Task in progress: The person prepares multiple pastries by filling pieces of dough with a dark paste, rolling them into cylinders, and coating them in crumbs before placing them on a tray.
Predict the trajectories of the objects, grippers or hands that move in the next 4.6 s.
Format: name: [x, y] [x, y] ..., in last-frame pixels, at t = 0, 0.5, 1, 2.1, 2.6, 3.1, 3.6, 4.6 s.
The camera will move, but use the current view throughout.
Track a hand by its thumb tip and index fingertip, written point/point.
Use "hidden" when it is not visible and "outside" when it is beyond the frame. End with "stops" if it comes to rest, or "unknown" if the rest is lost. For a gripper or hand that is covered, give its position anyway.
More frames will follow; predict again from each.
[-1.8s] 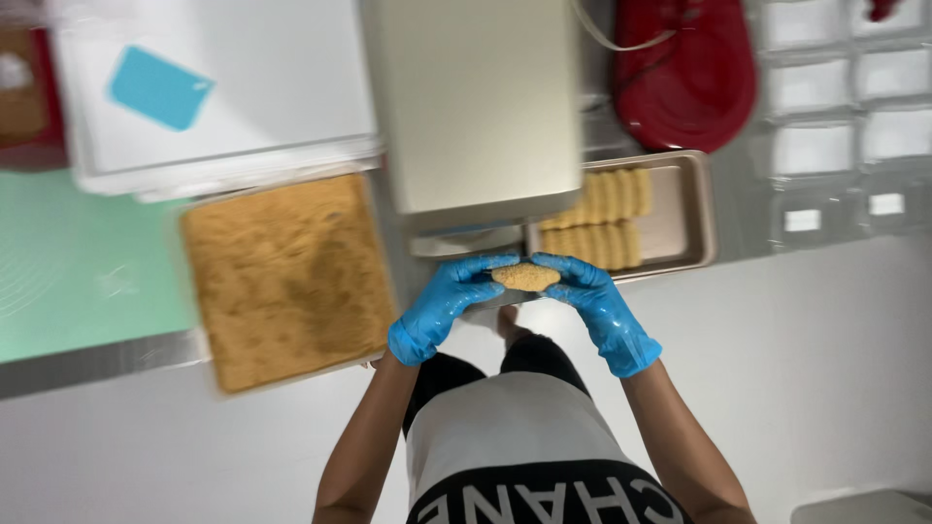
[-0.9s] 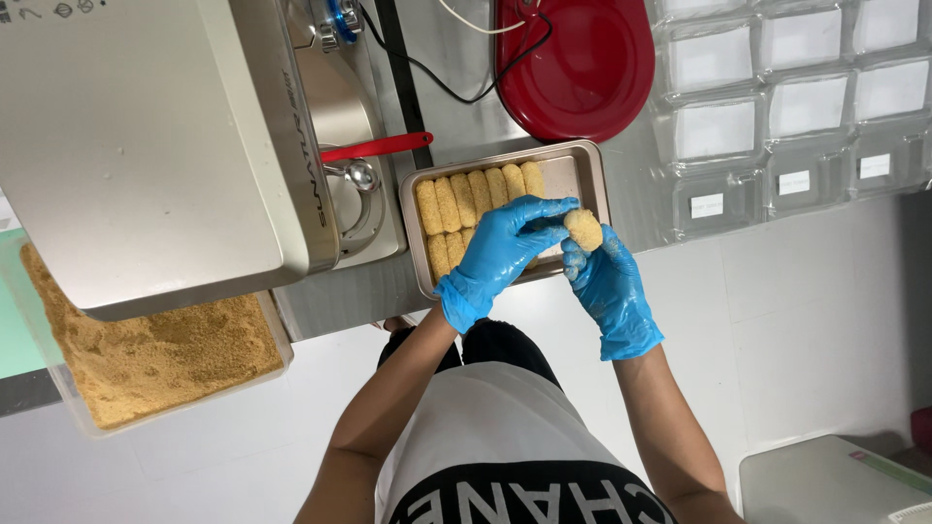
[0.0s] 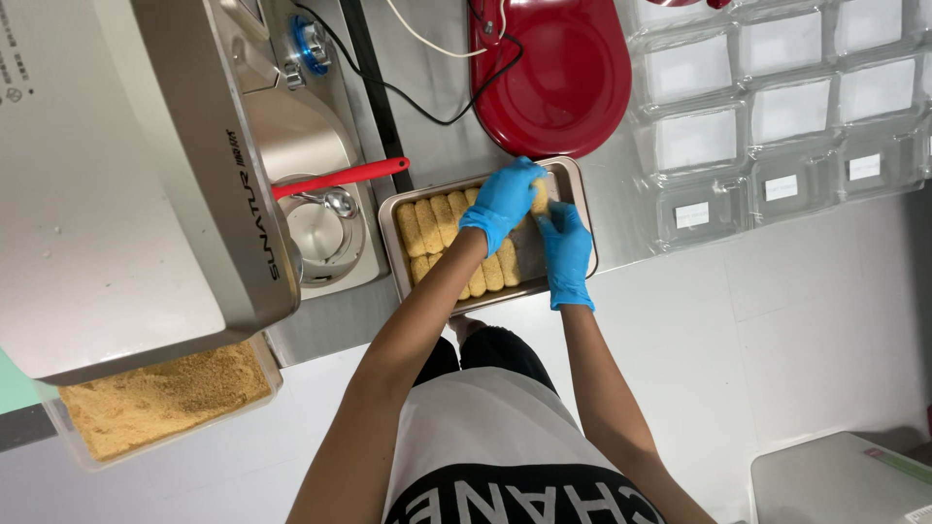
crumb-coated pastry roll: [539, 196] [521, 187] [501, 199] hidden hidden hidden hidden hidden
left hand: [533, 185]/[545, 171] [499, 218]/[503, 198] [419, 272]/[420, 257] outside outside outside outside outside
right hand: [542, 218]/[550, 206] [526, 202]/[533, 173] [495, 242]/[484, 238] [30, 363]/[25, 331] outside outside outside outside

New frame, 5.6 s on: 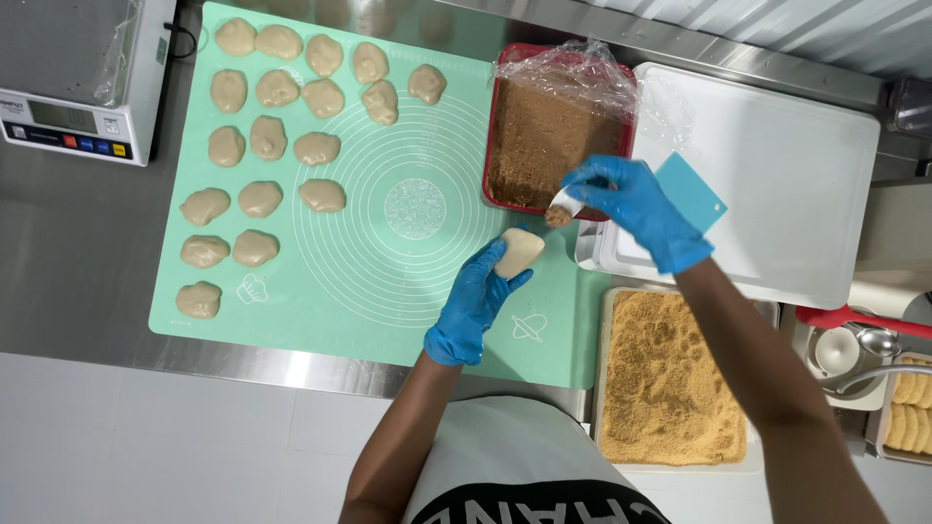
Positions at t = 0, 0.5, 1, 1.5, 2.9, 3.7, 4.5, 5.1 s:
piece of dough: [517, 252] [533, 267] [501, 267] [507, 263] [517, 285] [545, 318] [501, 308] [497, 308]
small white plastic spoon: [564, 207] [554, 261] [584, 171] [581, 163] stops
left hand: [497, 245]/[518, 236] [512, 247]/[543, 247] [512, 270]/[516, 257] [489, 254]/[506, 241] [510, 279]/[518, 261] [537, 329]/[532, 313] [481, 313]/[474, 303] [490, 323]/[492, 295]
right hand: [576, 196]/[572, 187] [575, 255]/[583, 257] [599, 156]/[597, 145] [524, 255]/[518, 245] [551, 313]/[539, 295] [557, 321]/[562, 307] [524, 311]/[523, 300] [511, 318]/[504, 292]

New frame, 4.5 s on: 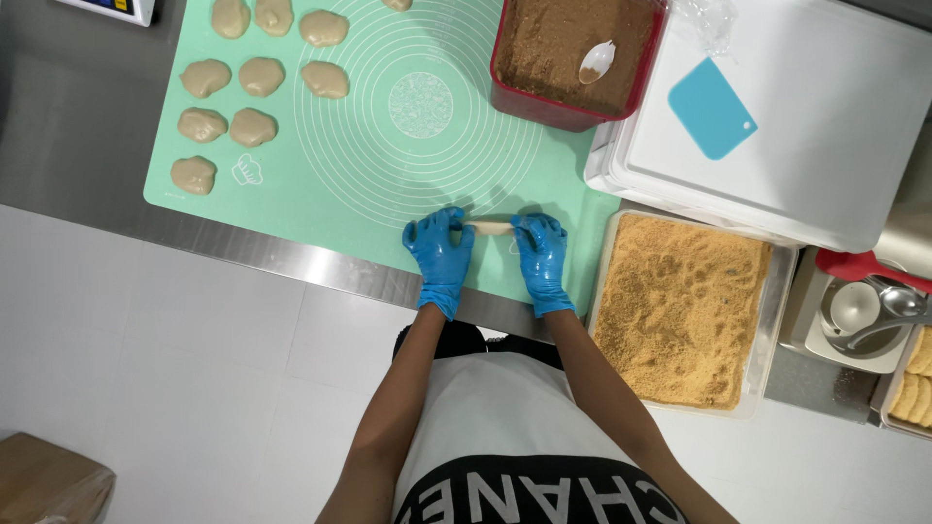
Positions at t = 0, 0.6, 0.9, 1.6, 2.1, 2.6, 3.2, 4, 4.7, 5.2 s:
piece of dough: [491, 226] [488, 227] [487, 219] [496, 197] [501, 181] [519, 208] [535, 233] [541, 193] [539, 202] [520, 202]
left hand: [470, 230]/[463, 218] [479, 242]/[483, 211] [470, 234]/[479, 205] [478, 214]/[489, 182] [493, 186]/[498, 159] [508, 208]/[519, 193] [526, 225]/[541, 218] [528, 200]/[541, 167] [544, 215]/[536, 175] [529, 216]/[510, 178]
right hand: [516, 232]/[515, 219] [501, 239]/[495, 209] [507, 235]/[498, 204] [513, 215]/[514, 181] [517, 180]/[516, 164] [534, 191]/[533, 182] [559, 224]/[558, 208] [536, 229]/[576, 208] [566, 226]/[549, 206] [545, 226]/[525, 212]

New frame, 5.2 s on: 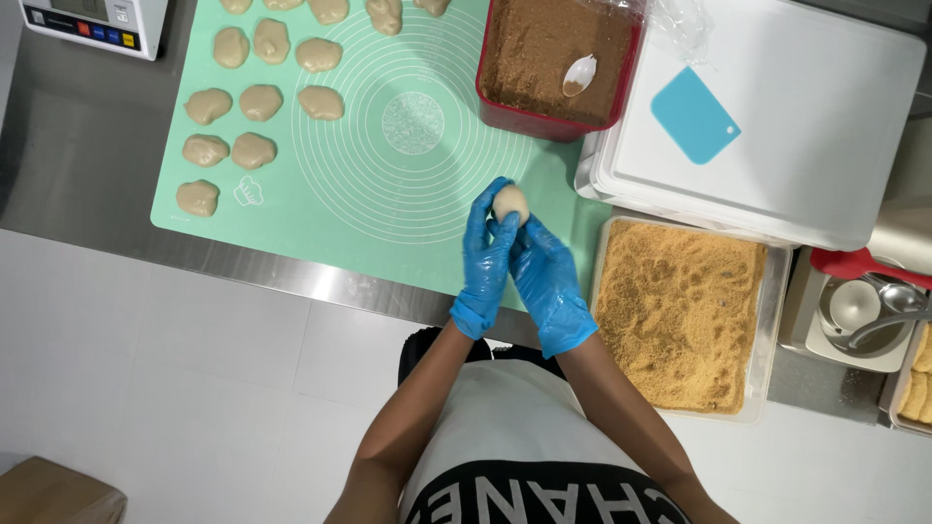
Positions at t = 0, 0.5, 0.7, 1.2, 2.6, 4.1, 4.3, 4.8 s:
piece of dough: [510, 205] [478, 217] [475, 215] [477, 213] [489, 228] [540, 252] [542, 259] [548, 258]
left hand: [517, 217]/[498, 182] [460, 227]/[462, 202] [460, 233]/[455, 198] [479, 245]/[474, 200] [483, 222]/[502, 191] [542, 270]/[549, 233] [544, 273]/[555, 238] [548, 274]/[559, 240]
right hand: [536, 228]/[516, 216] [498, 220]/[493, 200] [501, 219]/[491, 188] [478, 236]/[479, 194] [574, 244]/[564, 224] [567, 243]/[566, 237] [565, 248]/[563, 240] [570, 250]/[568, 233]

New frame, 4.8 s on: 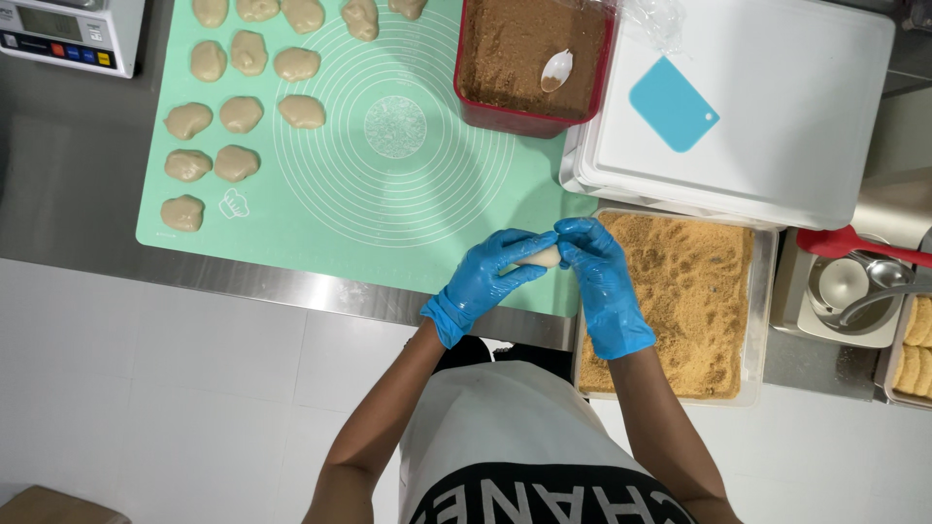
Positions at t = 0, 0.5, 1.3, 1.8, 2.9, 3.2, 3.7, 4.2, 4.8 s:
piece of dough: [540, 256] [511, 212] [657, 288] [645, 312] [666, 308] [675, 303] [680, 309] [715, 322] [931, 391]
left hand: [539, 272]/[549, 238] [491, 210]/[504, 185] [645, 294]/[657, 272] [618, 280]/[616, 260] [636, 323]/[651, 288] [650, 316]/[652, 280] [641, 311]/[635, 277] [664, 312]/[661, 291] [872, 370]/[878, 361]
right hand: [561, 247]/[559, 230] [516, 258]/[544, 226] [680, 299]/[685, 276] [699, 283]/[695, 268] [660, 330]/[673, 286] [666, 325]/[672, 283] [678, 311]/[680, 280] [685, 316]/[675, 291] [886, 397]/[878, 382]

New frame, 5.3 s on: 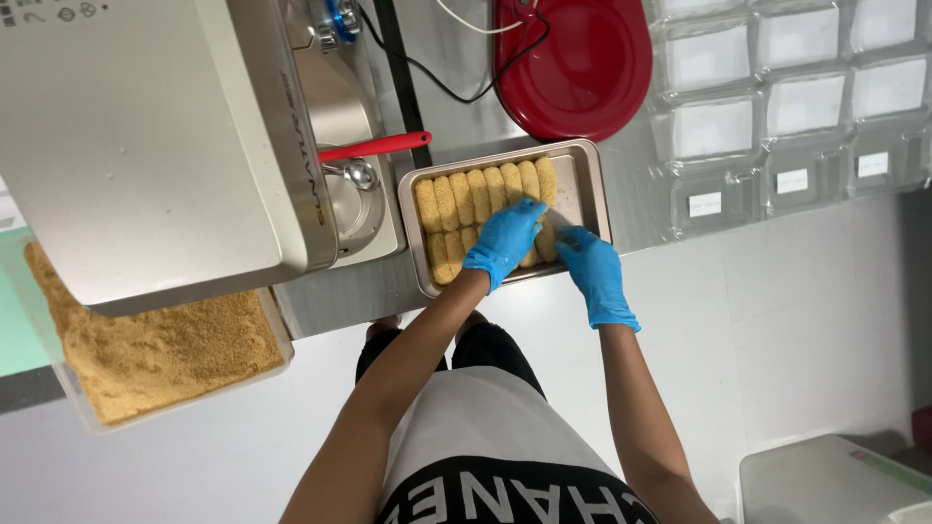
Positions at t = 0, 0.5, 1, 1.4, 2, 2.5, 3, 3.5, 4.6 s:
piece of dough: [548, 240] [522, 233] [501, 261] hidden hidden hidden hidden hidden hidden
left hand: [540, 225]/[544, 206] [519, 236]/[522, 212] [226, 307]/[224, 319] outside outside outside outside outside outside
right hand: [559, 245]/[565, 232] [538, 230]/[543, 206] [302, 294]/[323, 295] [72, 326]/[38, 294] outside outside outside outside outside

